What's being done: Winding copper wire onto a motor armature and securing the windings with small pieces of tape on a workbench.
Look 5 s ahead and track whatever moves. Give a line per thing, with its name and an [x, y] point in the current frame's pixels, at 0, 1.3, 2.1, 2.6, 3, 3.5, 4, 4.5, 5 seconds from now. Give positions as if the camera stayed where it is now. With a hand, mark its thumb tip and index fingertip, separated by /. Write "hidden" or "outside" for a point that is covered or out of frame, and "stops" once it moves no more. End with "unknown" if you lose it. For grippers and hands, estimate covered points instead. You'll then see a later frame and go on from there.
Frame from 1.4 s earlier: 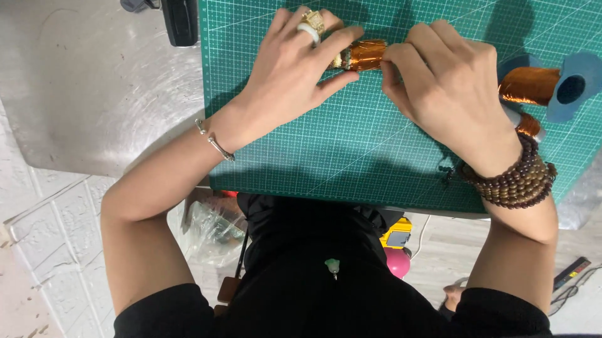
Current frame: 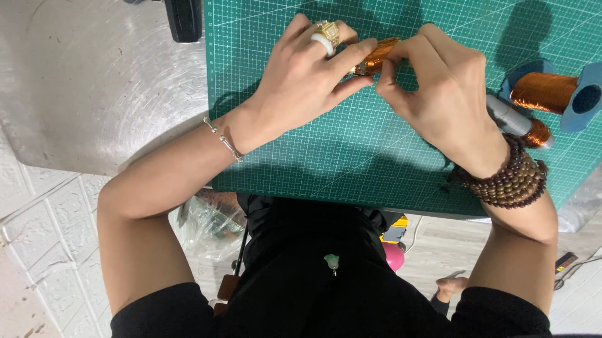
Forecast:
left hand: [373, 78]/[369, 44] [372, 79]/[371, 43] [372, 78]/[371, 43] [369, 77]/[370, 45] [371, 78]/[371, 43] [371, 78]/[372, 43] [359, 67]/[354, 72] [335, 66]/[336, 69] [363, 68]/[357, 66]
right hand: [388, 56]/[394, 58] [386, 55]/[391, 61] [391, 51]/[402, 67] [382, 54]/[393, 67] [379, 59]/[389, 61] [377, 54]/[387, 61] [374, 64]/[384, 64] [373, 77]/[381, 51] [369, 77]/[382, 63]

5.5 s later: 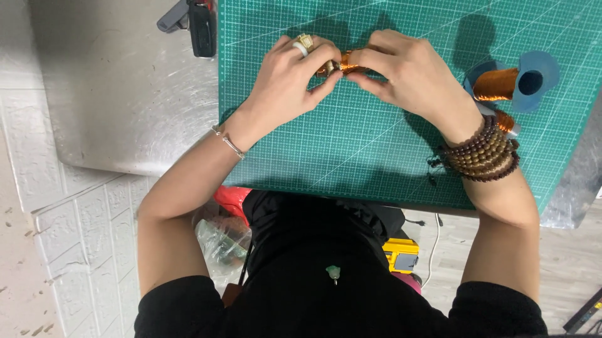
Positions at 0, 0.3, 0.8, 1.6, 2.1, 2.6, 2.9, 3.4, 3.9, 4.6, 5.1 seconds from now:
left hand: [340, 69]/[336, 61] [344, 76]/[336, 59] [346, 75]/[345, 55] [326, 55]/[323, 57] [319, 47]/[327, 45] [338, 53]/[336, 51] [332, 56]/[336, 48] [338, 44]/[345, 44] [336, 45]/[340, 40] [338, 58]/[336, 58] [336, 55]/[334, 55]
right hand: [349, 77]/[352, 63] [351, 69]/[358, 57] [348, 75]/[352, 55] [344, 81]/[344, 49] stops

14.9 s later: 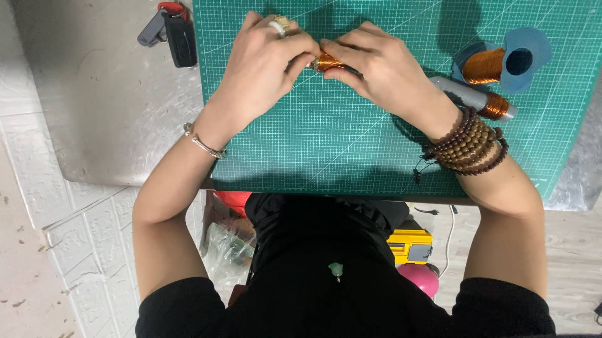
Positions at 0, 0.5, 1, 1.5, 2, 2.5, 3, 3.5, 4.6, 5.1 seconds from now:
left hand: [312, 47]/[311, 59] [312, 54]/[307, 55] [312, 55]/[305, 59] [308, 54]/[307, 59] [313, 56]/[308, 57] [315, 58]/[304, 54] [310, 54]/[305, 55] [313, 56]/[304, 59] [310, 57]/[303, 66] [304, 58]/[302, 60]

